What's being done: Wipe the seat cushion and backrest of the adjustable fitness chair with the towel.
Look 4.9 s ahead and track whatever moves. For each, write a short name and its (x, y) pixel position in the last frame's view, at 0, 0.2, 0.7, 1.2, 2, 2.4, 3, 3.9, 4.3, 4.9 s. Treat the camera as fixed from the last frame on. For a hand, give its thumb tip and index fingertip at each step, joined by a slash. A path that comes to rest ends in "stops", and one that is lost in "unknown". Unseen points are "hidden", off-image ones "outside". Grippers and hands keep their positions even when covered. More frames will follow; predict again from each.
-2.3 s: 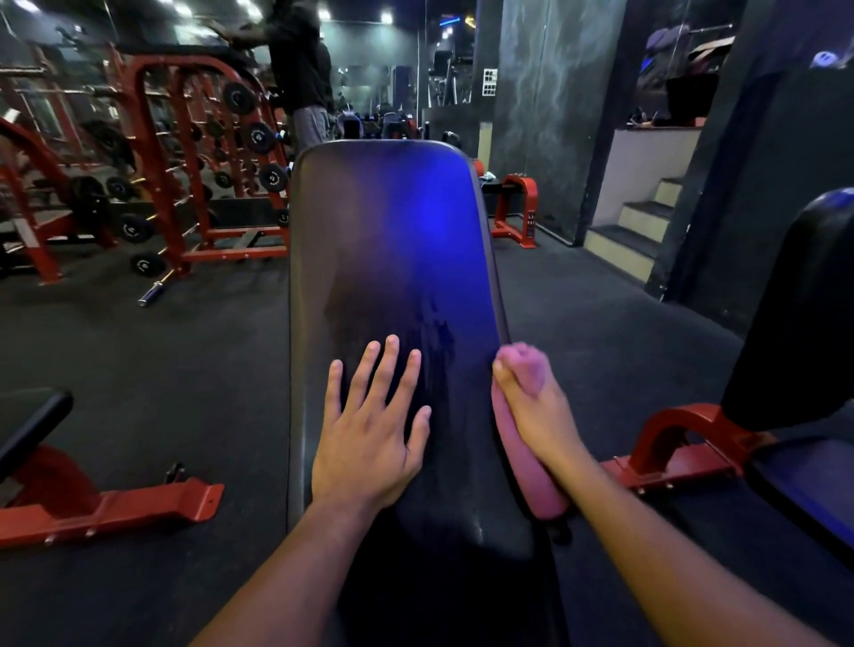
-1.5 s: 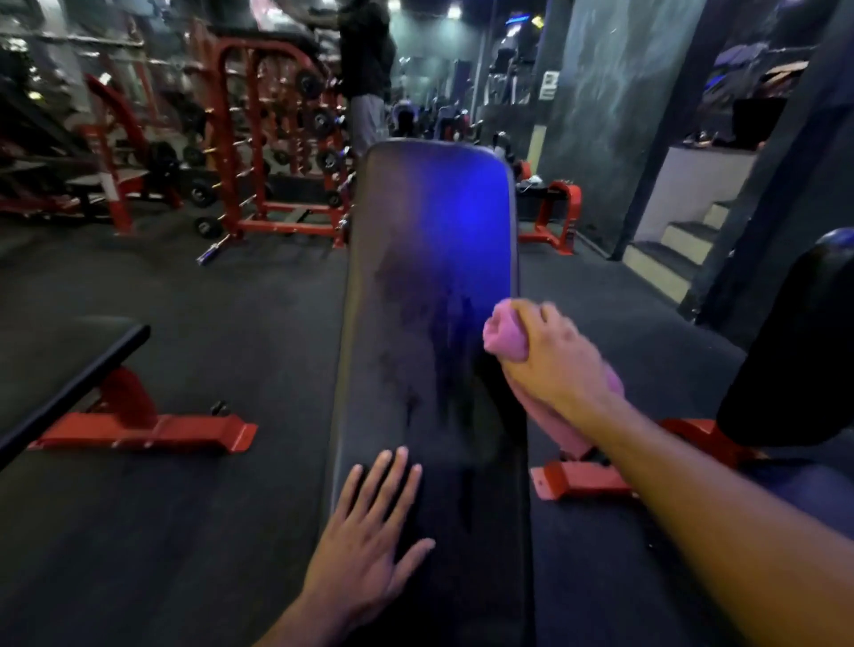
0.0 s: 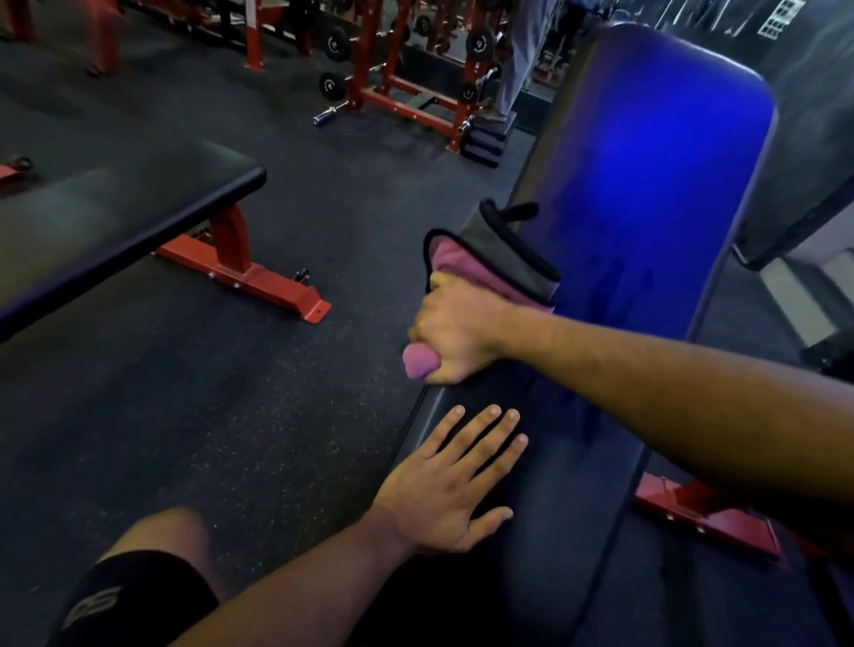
pink and gray towel: (478, 273) (498, 243) (592, 244) (543, 309) (583, 295) (639, 449) (602, 524) (635, 421) (623, 544) (651, 405)
left hand: (501, 501)/(510, 429) (502, 502)/(510, 430) (495, 506)/(508, 432) (495, 502)/(505, 434) (487, 490)/(508, 434) (491, 486)/(511, 430) (488, 483)/(509, 429) (489, 484)/(511, 431) (508, 475)/(524, 423) (524, 447)/(541, 395)
right hand: (427, 377)/(447, 345) (452, 323)/(464, 293) (508, 264)/(513, 202) (492, 352)/(475, 289) (527, 339)/(522, 280) (586, 421)/(616, 375) (531, 513)/(560, 448) (573, 384)/(605, 341) (589, 540)/(620, 488) (666, 346)/(693, 339)

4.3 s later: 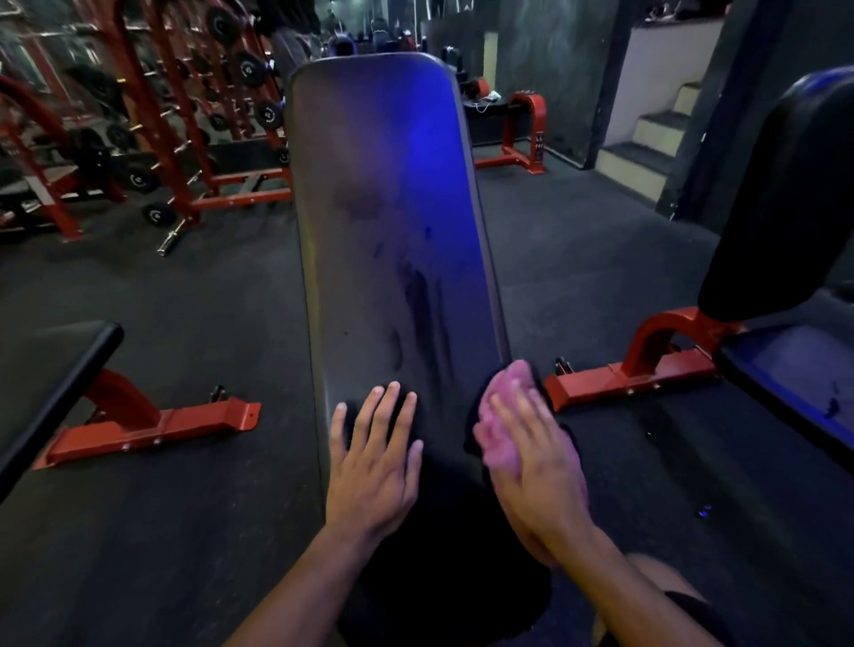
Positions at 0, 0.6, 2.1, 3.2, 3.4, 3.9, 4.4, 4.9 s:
pink and gray towel: (520, 434) (492, 319) (413, 300) (361, 352) (333, 299) (317, 371) (306, 245) (310, 289)
left hand: (412, 441)/(404, 393) (416, 411)/(406, 364) (422, 555)/(438, 496) (416, 553)/(434, 497) (416, 552)/(435, 496) stops
right hand: (497, 447)/(497, 394) (471, 272)/(490, 255) (351, 341)/(337, 300) (338, 426)/(309, 398) (277, 363)/(274, 345) (304, 478)/(304, 444) (294, 346)/(297, 312) (281, 389)/(290, 357)

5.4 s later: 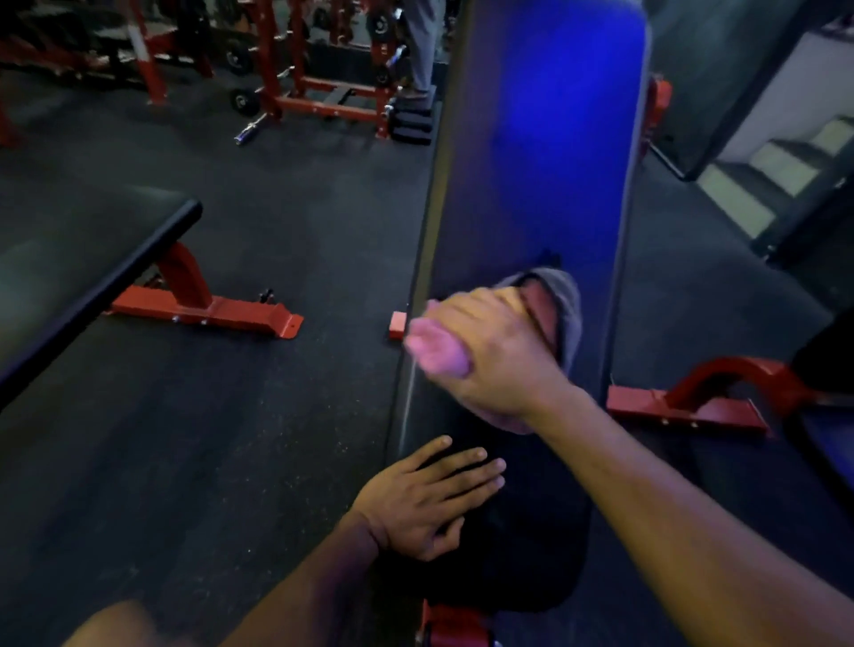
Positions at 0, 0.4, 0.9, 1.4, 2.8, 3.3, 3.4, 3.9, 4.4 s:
pink and gray towel: (507, 334) (642, 477) (597, 402) (581, 501) (607, 383) (593, 503) (593, 432) (600, 578) (554, 584)
left hand: (457, 514)/(495, 468) (453, 521)/(494, 471) (473, 406)/(476, 357) (472, 406)/(475, 358) (486, 424)/(479, 370) (486, 425)/(479, 371) (486, 427)/(479, 372) (480, 434)/(473, 380) (467, 473)/(459, 417)
right hand: (423, 355)/(428, 324) (618, 432)/(618, 402) (514, 392)/(541, 333) (509, 506)/(518, 450) (609, 338)/(645, 316) (592, 430)/(596, 419) (600, 376)/(607, 371) (621, 519)/(613, 504) (590, 541)/(572, 548)

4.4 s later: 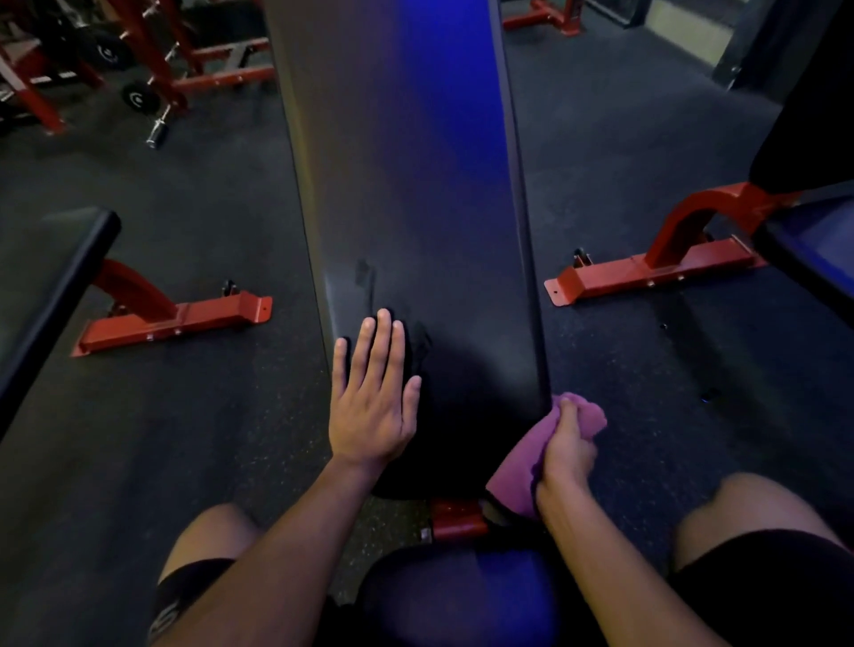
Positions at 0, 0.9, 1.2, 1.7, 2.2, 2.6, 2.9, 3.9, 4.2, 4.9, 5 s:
pink and gray towel: (536, 451) (475, 274) (393, 192) (365, 197) (365, 220) (318, 213) (317, 312) (325, 341) (352, 438) (340, 356) (365, 256)
left hand: (410, 373)/(387, 324) (416, 394)/(393, 343) (417, 399)/(391, 347) (419, 405)/(400, 350) (419, 407)/(401, 351) (443, 469)/(425, 411) (441, 486)/(425, 428) (464, 594)/(472, 523) (468, 605)/(483, 543) stops
right hand: (560, 403)/(548, 415) (447, 246)/(452, 185) (343, 247)/(329, 183) (324, 258)/(293, 198) (338, 272)/(295, 224) (300, 314)/(291, 287) (322, 428)/(323, 396) (317, 461)/(328, 423) (378, 525)/(370, 503) (319, 407)/(295, 383) (323, 337)/(305, 281)

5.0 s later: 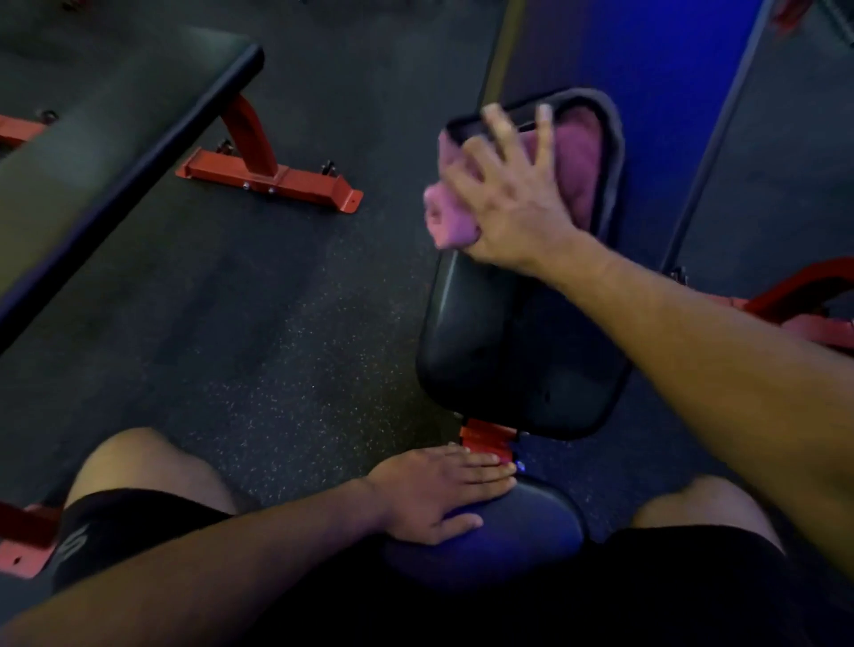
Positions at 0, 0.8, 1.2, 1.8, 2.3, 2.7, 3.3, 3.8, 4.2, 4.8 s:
pink and gray towel: (527, 173) (540, 160) (499, 384) (566, 397) (510, 368) (566, 365) (573, 341) (598, 344) (684, 269) (721, 417)
left hand: (479, 512)/(508, 473) (478, 513)/(509, 471) (477, 513)/(507, 472) (477, 515)/(505, 475) (477, 518)/(510, 482) (471, 470)/(495, 454) (501, 282)/(506, 231) (501, 284)/(508, 230) (516, 285)/(518, 235) (623, 279)/(627, 212)
right hand: (453, 235)/(457, 177) (481, 199)/(473, 150) (480, 427)/(451, 408) (543, 432)/(514, 426) (503, 412)/(477, 407) (531, 397)/(499, 382) (519, 336)/(517, 298) (528, 340)/(542, 301) (681, 243)/(727, 213) (752, 328)/(721, 336)

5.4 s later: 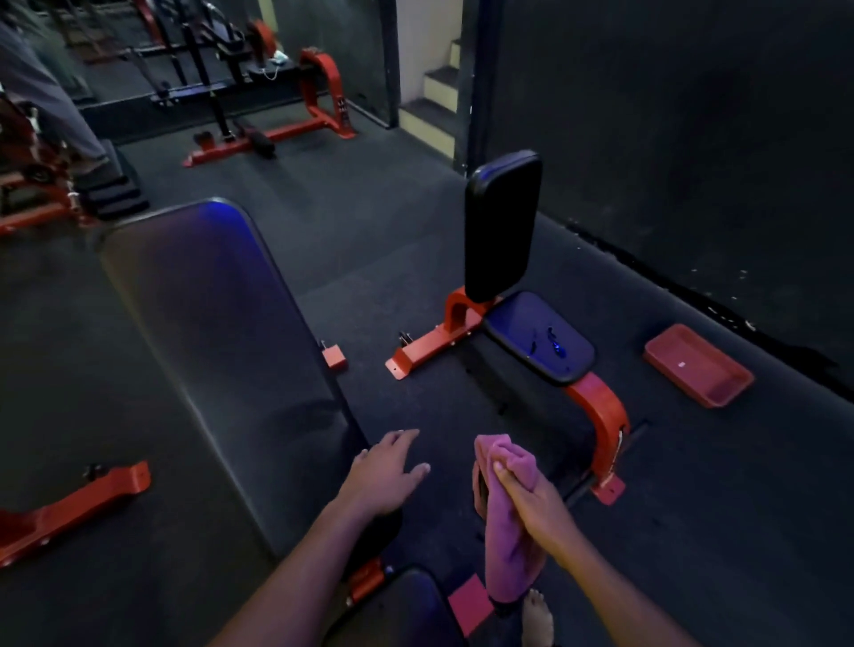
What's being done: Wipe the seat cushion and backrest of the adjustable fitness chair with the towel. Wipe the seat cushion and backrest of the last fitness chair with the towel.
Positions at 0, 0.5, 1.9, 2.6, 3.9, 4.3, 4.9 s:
pink and gray towel: (507, 514) (589, 464) (583, 282) (524, 181) (508, 159) (523, 161) (517, 163)
left hand: (426, 460)/(416, 425) (497, 441)/(482, 410) (488, 250)/(483, 234) (462, 178)/(459, 178) (499, 203)/(509, 202) unknown
right hand: (494, 467)/(490, 454) (574, 427)/(573, 413) (574, 254)/(574, 245) (519, 173)/(521, 164) (484, 168)/(505, 151) (524, 147)/(535, 141) (512, 158)/(530, 144)

